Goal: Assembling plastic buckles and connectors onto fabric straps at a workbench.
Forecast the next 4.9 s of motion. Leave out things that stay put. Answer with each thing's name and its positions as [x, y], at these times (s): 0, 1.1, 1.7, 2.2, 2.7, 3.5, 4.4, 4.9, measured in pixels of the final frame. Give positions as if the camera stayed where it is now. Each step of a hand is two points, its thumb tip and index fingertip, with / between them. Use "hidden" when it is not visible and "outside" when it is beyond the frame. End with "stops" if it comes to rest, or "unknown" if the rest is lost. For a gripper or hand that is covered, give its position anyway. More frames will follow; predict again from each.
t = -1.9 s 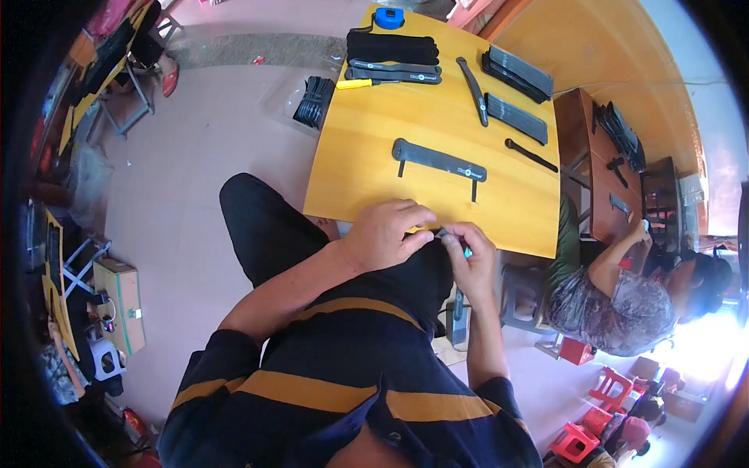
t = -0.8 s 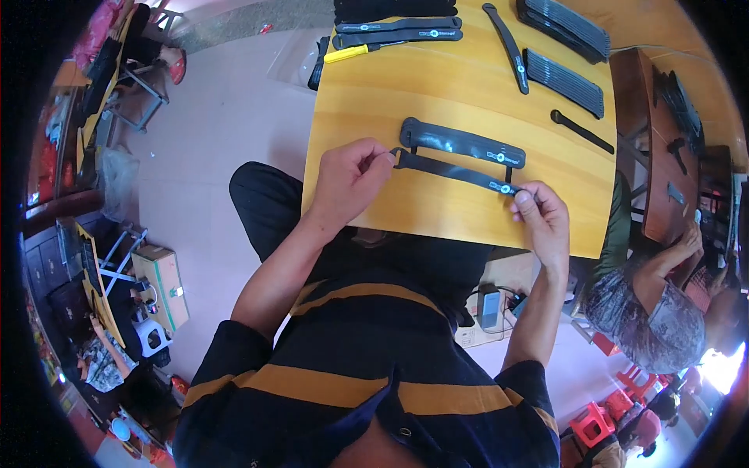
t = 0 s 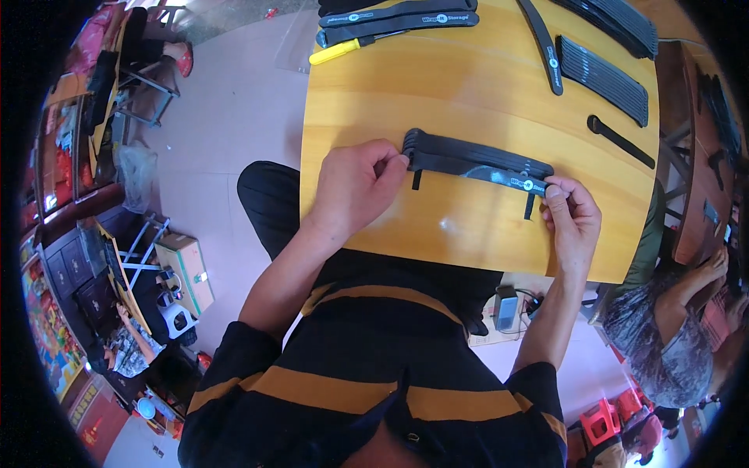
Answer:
black hook-and-loop strap with logo: [477, 172] [477, 172] [480, 172] [480, 164] stops
left hand: [400, 160]/[392, 170] [401, 159]/[391, 169] [408, 158]/[396, 165] [412, 151]/[402, 158] [416, 150]/[408, 155] [412, 140]/[403, 143] [395, 108]/[389, 116] [452, 101]/[459, 92]
right hand: [550, 187]/[547, 181] [544, 184]/[545, 182] [550, 183]/[552, 185] [552, 170]/[553, 176] [553, 166]/[555, 171] [548, 161]/[552, 168] [570, 150]/[581, 142] [490, 103]/[489, 67]

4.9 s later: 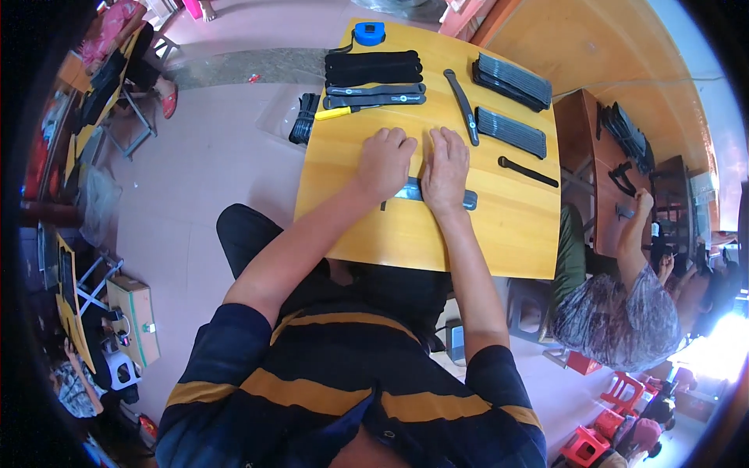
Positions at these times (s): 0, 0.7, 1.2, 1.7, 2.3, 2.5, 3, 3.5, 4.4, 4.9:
black hook-and-loop strap with logo: [529, 172] [529, 172] [529, 172] [529, 172] [527, 174] [517, 197] [507, 221] [495, 255] [419, 238] [425, 217]
left hand: [407, 154]/[412, 147] [405, 149]/[409, 143] [441, 166]/[447, 156] [390, 160]/[397, 145] [397, 157]/[396, 140] [395, 154]/[395, 138] [399, 149]/[400, 133] [386, 198]/[390, 184] [380, 217]/[378, 218] [367, 202]/[364, 207]
right hand: [432, 155]/[433, 130] [461, 160]/[460, 142] [456, 163]/[460, 139] [474, 169]/[479, 144] [501, 167]/[509, 160] [501, 169]/[511, 165] [507, 221]/[508, 214] [491, 278]/[495, 253] [442, 257]/[441, 247] [478, 230]/[472, 229]

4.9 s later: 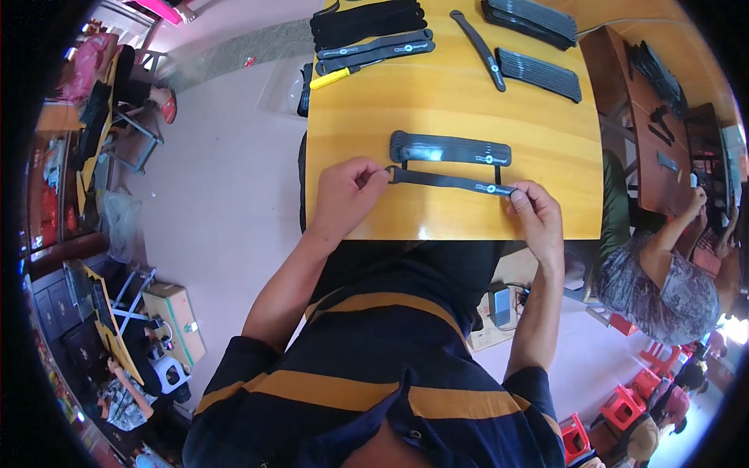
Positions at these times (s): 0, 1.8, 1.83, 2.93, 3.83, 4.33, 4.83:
black hook-and-loop strap with logo: [452, 183] [449, 166] [448, 166] [449, 166] [449, 163] [450, 160] [450, 156]
left hand: [383, 174]/[381, 179] [386, 166]/[379, 174] [386, 166]/[379, 175] [387, 163]/[380, 175] [388, 160]/[381, 167] [389, 155]/[382, 159] [386, 151]/[376, 146]
right hand: [513, 192]/[507, 191] [509, 170]/[508, 176] [509, 170]/[508, 176] [510, 169]/[509, 176] [509, 165]/[509, 171] [508, 159]/[510, 166] [509, 151]/[516, 157]

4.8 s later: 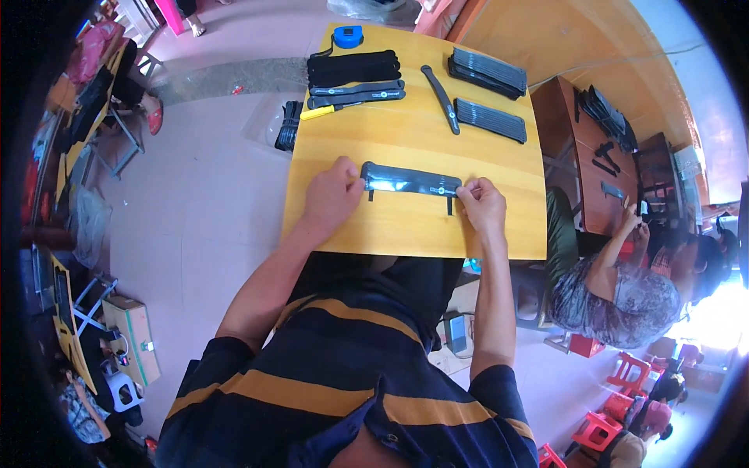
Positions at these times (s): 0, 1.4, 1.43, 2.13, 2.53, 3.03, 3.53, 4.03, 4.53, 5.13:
black hook-and-loop strap with logo: [442, 97] [442, 97] [442, 97] [442, 97] [435, 87] [430, 87] [415, 190] [392, 252] [444, 271] [440, 284]
left hand: [358, 179]/[349, 175] [423, 165]/[428, 148] [427, 165]/[432, 149] [374, 156]/[377, 138] [375, 154]/[374, 141] [378, 152]/[377, 138] [390, 154]/[394, 138] [393, 196]/[399, 176] [409, 289]/[419, 265] [405, 245]/[413, 240]
right hand: [461, 185]/[468, 191] [445, 158]/[446, 143] [443, 157]/[444, 142] [450, 163]/[452, 145] [444, 110]/[450, 98] [450, 96]/[452, 89] [435, 184]/[425, 170] [423, 230]/[410, 218] [472, 236]/[470, 217] [443, 297]/[435, 295]

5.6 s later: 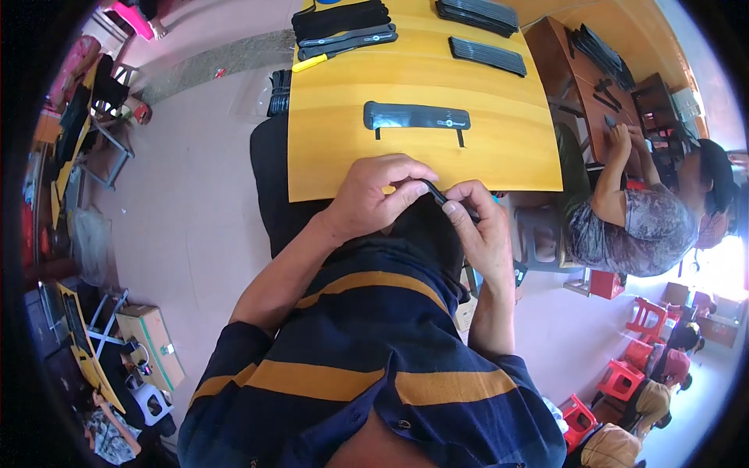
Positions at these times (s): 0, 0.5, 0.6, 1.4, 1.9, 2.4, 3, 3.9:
black hook-and-loop strap with logo: [442, 199] [409, 178] [406, 177] [415, 163] stops
yellow-handled screwdriver: [321, 58] [321, 58] [321, 58] [325, 56] [325, 68] [370, 149] [379, 155] [379, 158]
left hand: [419, 187]/[429, 178] [389, 172]/[396, 158] [379, 164]/[386, 150] [324, 77]/[320, 62] [322, 71]/[314, 67] [356, 158]/[363, 144] [357, 167]/[375, 155] [363, 166]/[371, 158]
right hand: [448, 205]/[451, 199] [417, 187]/[420, 178] [415, 185]/[415, 175] [418, 165]/[416, 161] stops

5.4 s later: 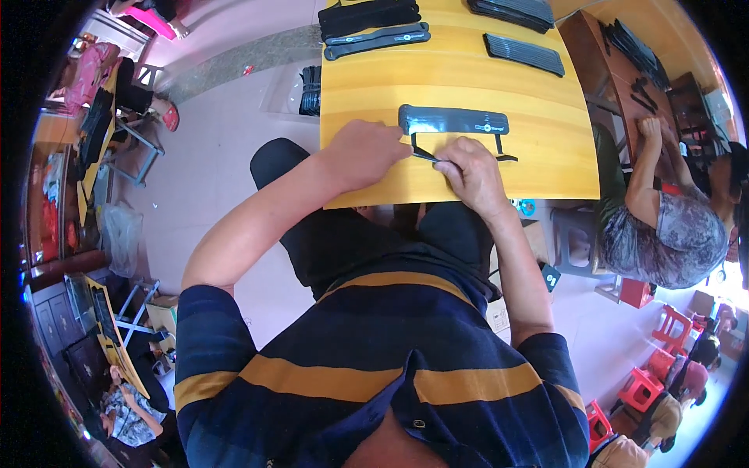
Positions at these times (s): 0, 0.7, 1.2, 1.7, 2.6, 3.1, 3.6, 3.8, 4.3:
black hook-and-loop strap with logo: [451, 161] [455, 163] [458, 165] [458, 165] [460, 161] [459, 158] [462, 158] stops
yellow-handled screwdriver: [414, 153] [417, 157] [429, 160] [432, 159] [417, 142] [419, 146] [423, 153] [430, 153] [446, 157]
left hand: [387, 154]/[401, 153] [386, 169]/[411, 155] [400, 168]/[421, 159] [407, 164]/[422, 159] [390, 152]/[415, 142] [390, 150]/[414, 144] [392, 161]/[419, 150] [397, 166]/[424, 153] [415, 171]/[437, 159]
right hand: [440, 164]/[444, 158] [449, 168]/[451, 161] [447, 168]/[451, 161] [447, 168]/[449, 162] [448, 163]/[449, 155] [441, 159]/[442, 152] [454, 161]/[454, 147] [460, 163]/[461, 153] [457, 163]/[459, 159]

